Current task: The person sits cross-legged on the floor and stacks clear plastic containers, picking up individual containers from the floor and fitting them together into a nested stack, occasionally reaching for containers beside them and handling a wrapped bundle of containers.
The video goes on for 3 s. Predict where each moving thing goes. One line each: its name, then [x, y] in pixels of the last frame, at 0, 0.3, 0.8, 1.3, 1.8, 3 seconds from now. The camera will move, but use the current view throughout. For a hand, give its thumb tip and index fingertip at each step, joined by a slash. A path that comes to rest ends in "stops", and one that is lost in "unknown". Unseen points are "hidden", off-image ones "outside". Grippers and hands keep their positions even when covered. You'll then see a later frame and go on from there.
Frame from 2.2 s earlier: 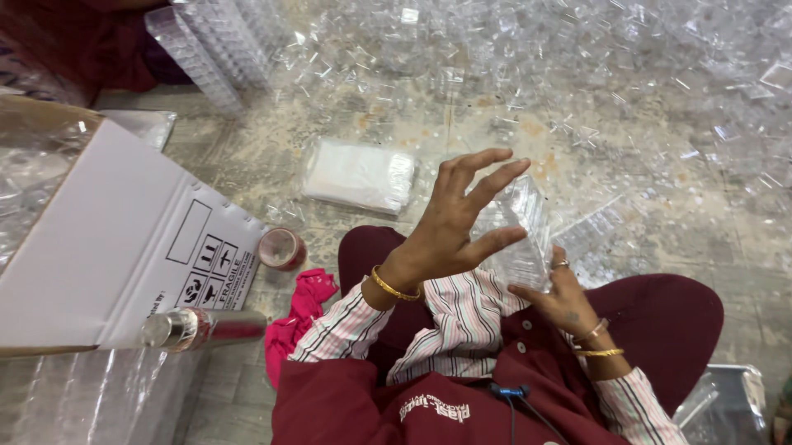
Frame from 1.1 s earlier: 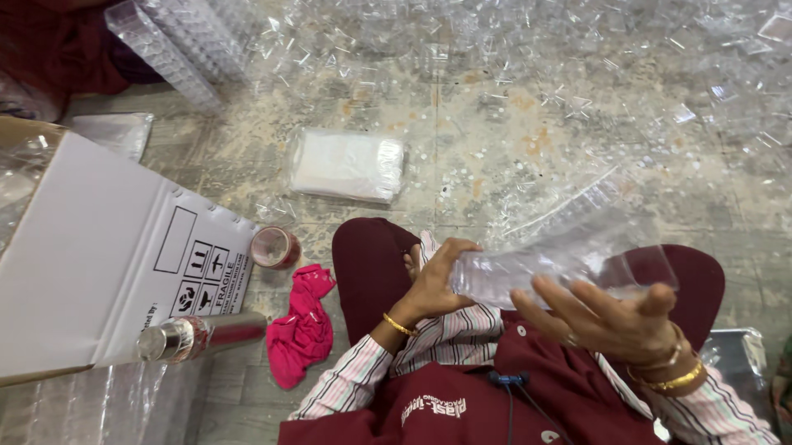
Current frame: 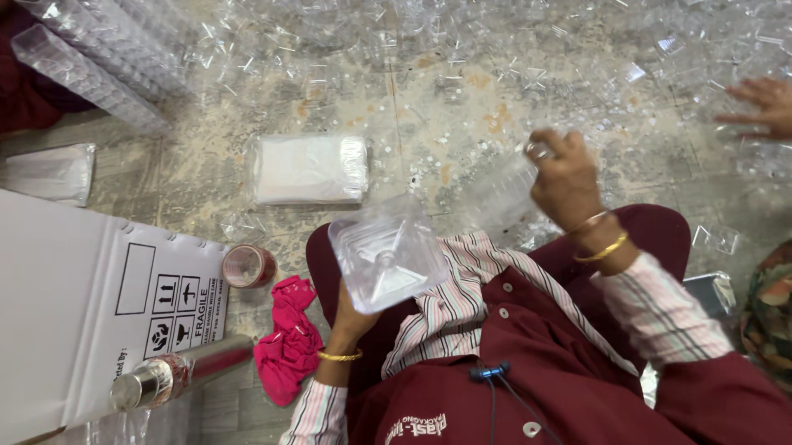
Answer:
long stack of clear plastic containers: [385, 261] [361, 280] [360, 308] [313, 329] [367, 259] [459, 155]
clear plastic bag of stacked containers: [505, 198] [466, 216] [298, 327] [335, 261] [355, 255] [458, 125]
left hand: [396, 287]/[381, 261] [357, 308]/[348, 283] [335, 373]/[305, 332] [300, 399]/[287, 375] [337, 331]/[305, 294] [408, 207]/[394, 185]
right hand: [545, 170]/[523, 156] [550, 173]/[501, 137] [422, 253]/[345, 231] [366, 286]/[315, 260] [357, 342]/[343, 333] [500, 202]/[498, 188]

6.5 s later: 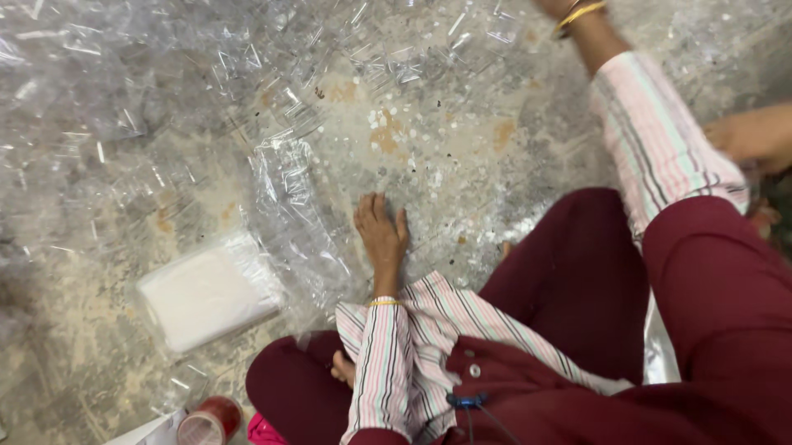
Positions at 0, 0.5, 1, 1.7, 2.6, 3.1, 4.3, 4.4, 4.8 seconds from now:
short stack of clear plastic containers: hidden hidden hidden [460, 208] [520, 168] [472, 195] [510, 167] [489, 185] [466, 207]
left hand: [403, 211]/[380, 194] [409, 226]/[391, 211] [407, 216]/[387, 201] [461, 229]/[431, 194] [434, 162]/[407, 137] [438, 185]/[421, 152] [479, 134]/[474, 117] [456, 128]/[444, 114] [464, 226]/[463, 209]

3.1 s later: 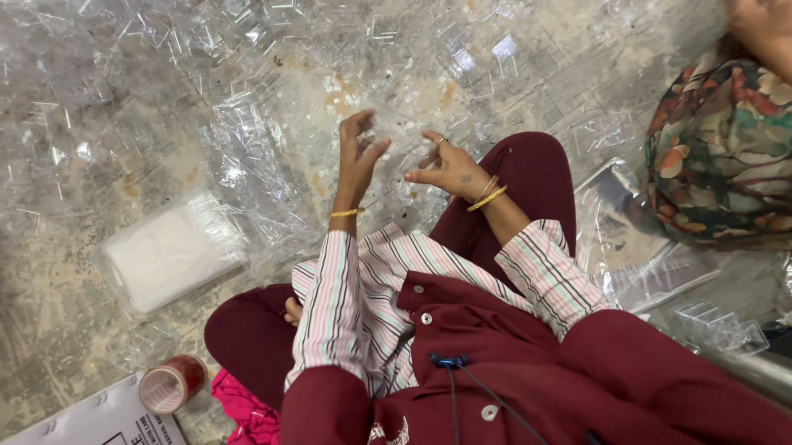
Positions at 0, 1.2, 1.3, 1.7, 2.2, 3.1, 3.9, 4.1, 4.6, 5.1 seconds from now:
short stack of clear plastic containers: [423, 155] [452, 123] [437, 143] [411, 157] [398, 142] [395, 153] [397, 145] stops
left hand: [391, 144]/[374, 115] [431, 102]/[426, 86] [406, 93]/[394, 80] [408, 173]/[403, 151] [367, 151]/[359, 136] [353, 140]/[355, 136] [366, 128]/[364, 126] [368, 127]/[366, 125] [366, 138]/[361, 133] [370, 135]/[365, 133]
right hand: [409, 179]/[426, 131] [466, 119]/[465, 102] [440, 130]/[438, 115] [426, 152]/[407, 134] [419, 154]/[407, 118] [407, 164]/[393, 134] [412, 157]/[399, 132] [412, 155]/[400, 130] [410, 156]/[398, 127] [412, 154]/[402, 123]

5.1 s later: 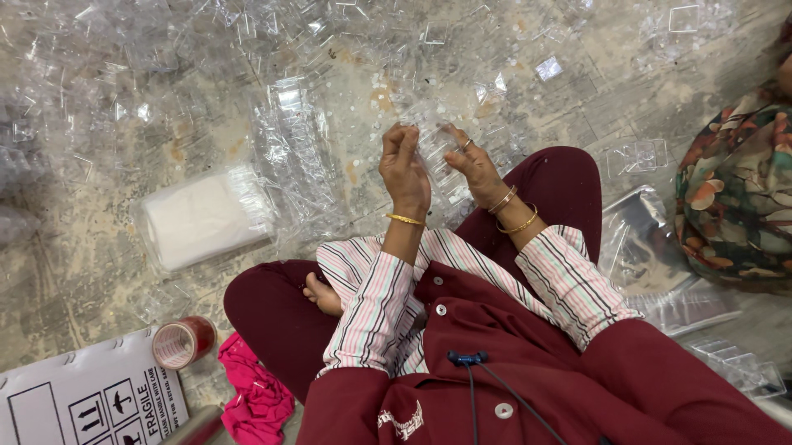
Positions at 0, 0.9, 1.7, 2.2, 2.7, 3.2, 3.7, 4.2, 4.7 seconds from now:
short stack of clear plastic containers: [436, 146] [434, 140] [422, 177] [423, 172] [424, 173] [431, 154] [485, 138] [467, 143] [415, 139]
left hand: [410, 133]/[406, 130] [396, 140]/[391, 134] [394, 169]/[390, 167] [390, 175]/[394, 170] [390, 175]/[390, 170] [353, 113]/[353, 110] [507, 165]/[507, 144] [476, 176]/[468, 149] [423, 156]/[388, 105]
right hand: [447, 156]/[441, 126] [446, 154]/[445, 118] [426, 201]/[413, 159] [429, 199]/[417, 155] [431, 201]/[418, 156] [455, 164]/[440, 128] [518, 120]/[479, 112] [495, 121]/[494, 87] [438, 168]/[438, 122]

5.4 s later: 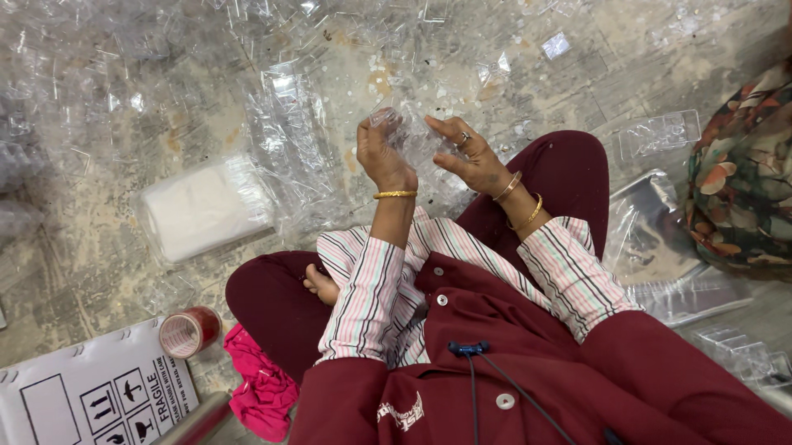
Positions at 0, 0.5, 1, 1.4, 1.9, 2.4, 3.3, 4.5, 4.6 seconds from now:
short stack of clear plastic containers: [406, 133] [417, 133] [419, 137] [362, 110] [357, 121] stops
short stack of clear plastic containers: hidden hidden [495, 69] [485, 72] [476, 75] [509, 69] [516, 64] [474, 87] [477, 88]
left hand: [379, 120]/[380, 114] [402, 123]/[393, 118] [415, 135]/[402, 116] [391, 119]/[331, 114] [380, 163]/[357, 154] [422, 106]/[404, 71] [479, 105]/[474, 65] [454, 78]/[461, 66] [465, 80]/[475, 62]
right hand: [436, 161]/[427, 121] [438, 153]/[433, 112] [432, 159]/[430, 116] [435, 91]/[445, 40] [468, 89]/[476, 44] [503, 76]/[510, 55] [529, 56]/[531, 43] [494, 88]/[466, 76] [494, 89]/[465, 81]

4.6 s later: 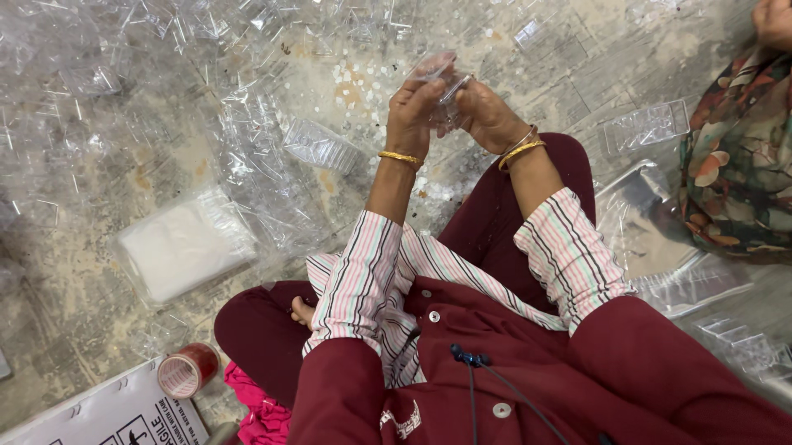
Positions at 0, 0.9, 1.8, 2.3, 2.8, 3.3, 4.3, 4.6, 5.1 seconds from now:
short stack of clear plastic containers: [445, 96] [451, 96] [434, 84] [442, 69] [555, 54] [513, 60] [460, 63] [464, 69] [427, 83]
single clear plastic container: hidden hidden hidden hidden hidden hidden hidden [373, 57] [335, 42]
left hand: [434, 85]/[443, 63] [407, 88]/[414, 57] [421, 72]/[419, 47] [439, 69]/[440, 41] [530, 44]/outside [495, 79]/[490, 41] [384, 16]/outside [397, 65]/[354, 20] [304, 48]/[312, 30]
right hand: [464, 94]/[435, 83] [431, 106]/[455, 79] [426, 114]/[437, 59] [436, 107]/[447, 52] [599, 67]/[551, 17] [574, 50]/[522, 30] [465, 73]/[477, 35] [468, 73]/[481, 24] [432, 111]/[437, 50]

